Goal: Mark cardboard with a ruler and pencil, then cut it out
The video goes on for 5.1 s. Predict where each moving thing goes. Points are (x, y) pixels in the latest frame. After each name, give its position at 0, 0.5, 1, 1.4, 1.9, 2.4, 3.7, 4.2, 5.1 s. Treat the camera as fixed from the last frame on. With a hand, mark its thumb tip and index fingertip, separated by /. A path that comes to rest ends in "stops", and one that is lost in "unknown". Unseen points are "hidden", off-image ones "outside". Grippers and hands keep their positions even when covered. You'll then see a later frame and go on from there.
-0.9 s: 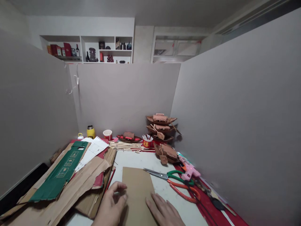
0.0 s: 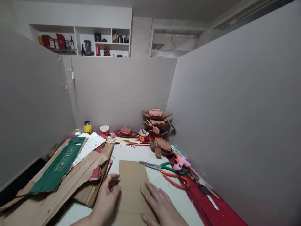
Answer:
plain tan cardboard sheet: (133, 191) (133, 191) (133, 191) (133, 191) (133, 191) (133, 205) (166, 200) (168, 202) (170, 205)
left hand: (122, 186)/(121, 178) (121, 186)/(121, 178) (121, 186)/(121, 178) (121, 187)/(121, 179) (120, 181)/(115, 174) (125, 190)/(122, 183) (109, 197)/(112, 190) (114, 198)/(115, 201) (106, 197)/(110, 198)
right hand: (145, 217)/(141, 190) (144, 216)/(141, 189) (145, 218)/(141, 190) (145, 218)/(141, 189) (145, 218)/(142, 189) (145, 211)/(142, 184) (175, 177)/(171, 171) (176, 178)/(170, 171) (179, 179)/(173, 172)

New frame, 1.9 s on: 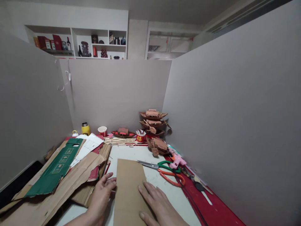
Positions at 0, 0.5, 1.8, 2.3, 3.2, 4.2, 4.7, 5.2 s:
plain tan cardboard sheet: (130, 191) (131, 204) (162, 197) (164, 199) (166, 202) (164, 201) (166, 205) (165, 204)
left hand: (118, 180)/(113, 174) (122, 189)/(120, 182) (107, 197)/(110, 190) (112, 198)/(113, 201) (104, 197)/(108, 198) (116, 196)/(113, 202) (115, 201)/(113, 206) (114, 202)/(115, 207)
right hand: (143, 216)/(139, 188) (142, 209)/(140, 184) (171, 175)/(167, 169) (172, 176)/(166, 169) (175, 177)/(169, 170) (171, 177)/(167, 172) stops

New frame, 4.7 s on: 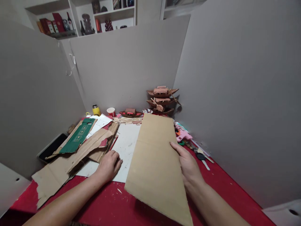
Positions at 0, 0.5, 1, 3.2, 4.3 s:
plain tan cardboard sheet: (157, 161) (157, 160) (160, 159) (164, 159) (135, 172)
left hand: (120, 160)/(119, 163) (120, 160)/(120, 163) (126, 163)/(124, 150) (113, 176)/(109, 182) (120, 171)/(121, 170)
right hand: (168, 143)/(165, 141) (167, 144)/(164, 142) (170, 143)/(167, 139) (172, 143)/(166, 141) (142, 158)/(143, 148)

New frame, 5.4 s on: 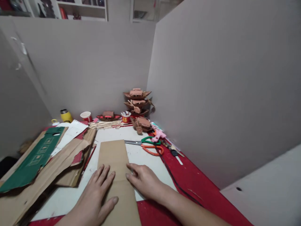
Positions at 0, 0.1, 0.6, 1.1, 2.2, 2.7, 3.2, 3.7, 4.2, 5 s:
red pencil: (90, 158) (90, 158) (90, 158) (96, 151) (129, 176) (154, 158) (155, 160) (166, 155) (175, 155) (167, 130)
left hand: (112, 198)/(115, 173) (113, 200)/(115, 173) (104, 184)/(106, 168) (89, 160)/(93, 159) (112, 170)/(112, 169) (110, 171)/(111, 160) (110, 175)/(111, 164) stops
right hand: (128, 176)/(124, 167) (128, 176)/(124, 168) (127, 174)/(123, 166) (127, 176)/(123, 167) (127, 172)/(123, 167) (158, 154)/(154, 150) (156, 153)/(153, 151) (167, 153)/(159, 149) (156, 136)/(161, 138) (158, 129)/(160, 130)

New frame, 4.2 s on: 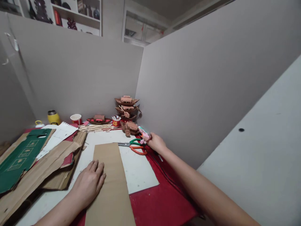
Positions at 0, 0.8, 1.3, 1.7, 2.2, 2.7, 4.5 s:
red pencil: (159, 154) (152, 133) (162, 140) (139, 173) (156, 178) (170, 182) (175, 167)
pink hot glue gun: (145, 136) (144, 132) (147, 127) (124, 144) (126, 150) (137, 154) (152, 148)
stack of cardboard scraps: (39, 167) (39, 167) (39, 167) (39, 167) (39, 167) (39, 167) (30, 165)
left hand: (103, 173)/(104, 164) (103, 174)/(104, 165) (107, 172)/(109, 164) (125, 152)/(130, 152) (132, 156)/(129, 156) (142, 162)/(142, 160) (67, 147)/(73, 134)
right hand: (144, 137)/(148, 139) (146, 131)/(147, 132) (150, 132)/(157, 138) (127, 158)/(135, 159) (134, 163)/(135, 163) (141, 169)/(137, 171) (163, 160)/(162, 152)

